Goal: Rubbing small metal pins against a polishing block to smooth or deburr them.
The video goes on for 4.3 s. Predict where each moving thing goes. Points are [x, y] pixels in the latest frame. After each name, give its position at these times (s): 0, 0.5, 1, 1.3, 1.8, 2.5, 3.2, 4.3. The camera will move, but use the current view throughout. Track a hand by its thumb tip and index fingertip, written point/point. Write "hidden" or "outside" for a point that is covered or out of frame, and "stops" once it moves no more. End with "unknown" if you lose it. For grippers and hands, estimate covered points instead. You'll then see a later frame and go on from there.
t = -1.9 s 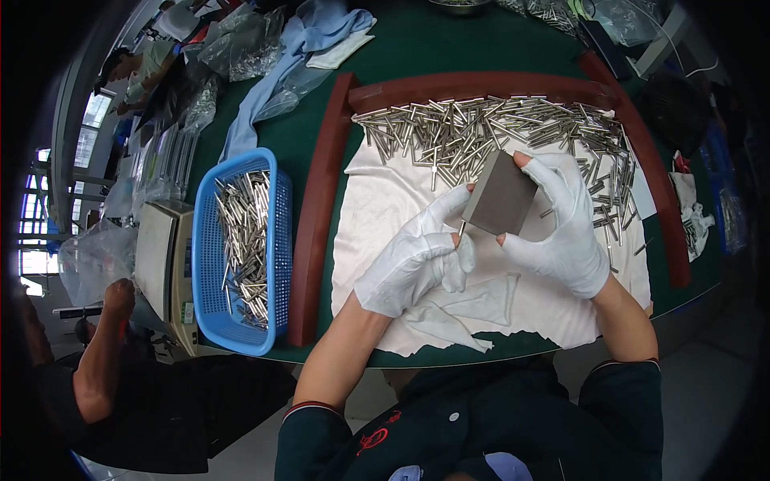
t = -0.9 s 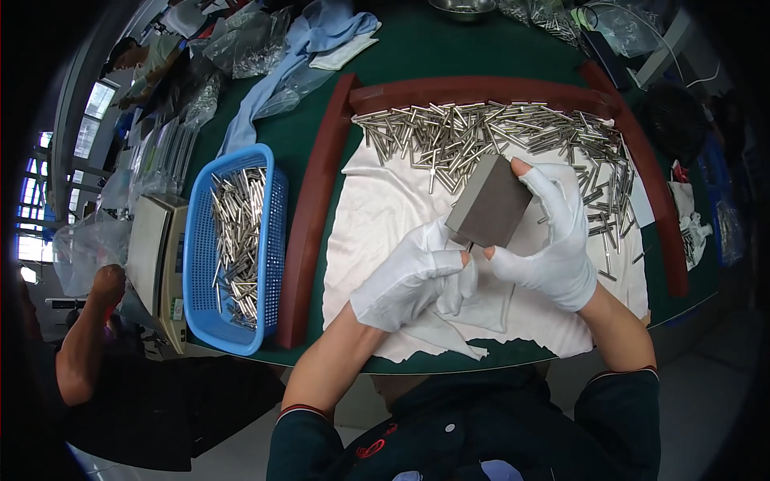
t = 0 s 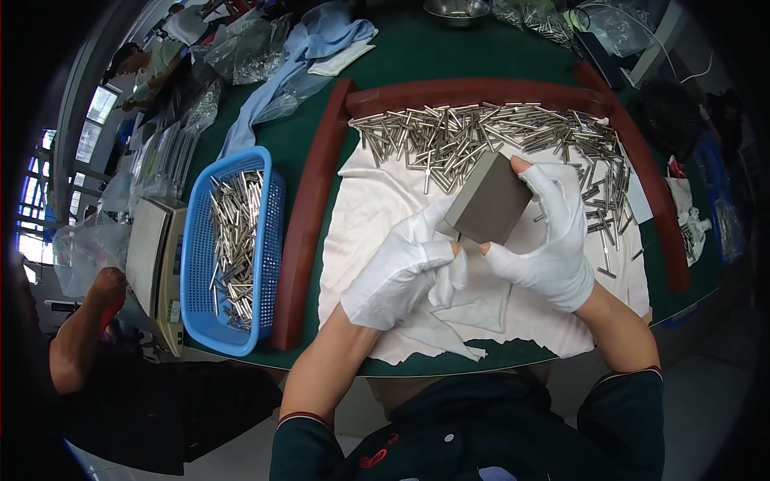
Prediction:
right hand: [488, 246]/[511, 160] [487, 246]/[513, 162] [488, 245]/[515, 161] [483, 246]/[512, 162] [486, 246]/[520, 161] [487, 245]/[527, 162] [495, 242]/[523, 160] [486, 244]/[516, 164]

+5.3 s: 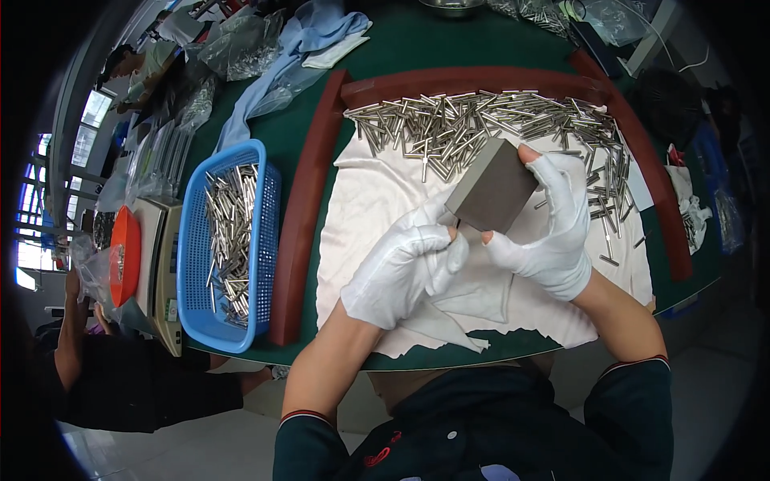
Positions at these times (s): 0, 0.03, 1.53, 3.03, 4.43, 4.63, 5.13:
gray polishing block: [492, 188] [488, 186] [484, 184] [486, 190] [473, 182] [525, 149] [486, 180]
small metal pin: [457, 224] [464, 228] [459, 225] [454, 227] hidden [441, 192] [451, 214]
left hand: [450, 234]/[463, 192] [453, 238]/[466, 196] [448, 242]/[465, 192] [453, 234]/[473, 200] [447, 232]/[462, 196] [433, 218]/[448, 178] [451, 218]/[459, 184]
right hand: [487, 231]/[518, 147] [485, 231]/[516, 146] [490, 231]/[513, 146] [488, 230]/[514, 151] [480, 227]/[498, 147] [510, 197]/[549, 117] [485, 224]/[508, 137]

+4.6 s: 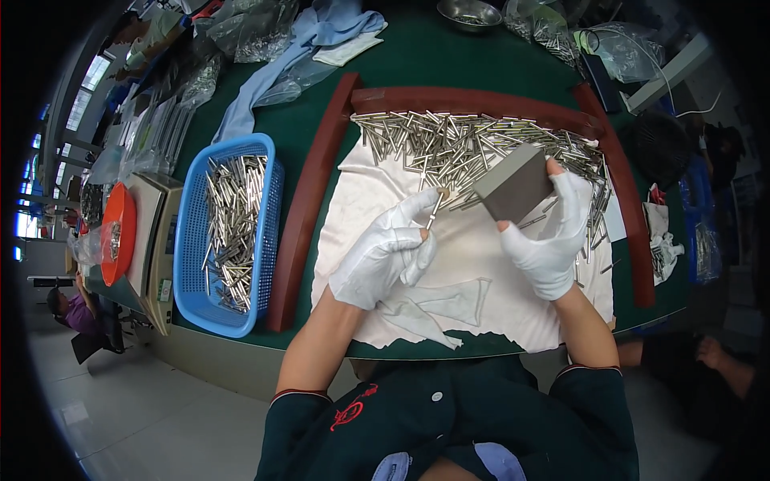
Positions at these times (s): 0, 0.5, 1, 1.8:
gray polishing block: [514, 185] [475, 207] [473, 214] [491, 195]
small metal pin: [434, 210] [441, 230] [439, 229] [440, 211]
left hand: [425, 235]/[441, 196] [441, 237]/[451, 202] stops
right hand: [494, 222]/[540, 162] [469, 242]/[501, 177] [466, 246]/[497, 190] [483, 234]/[518, 167]

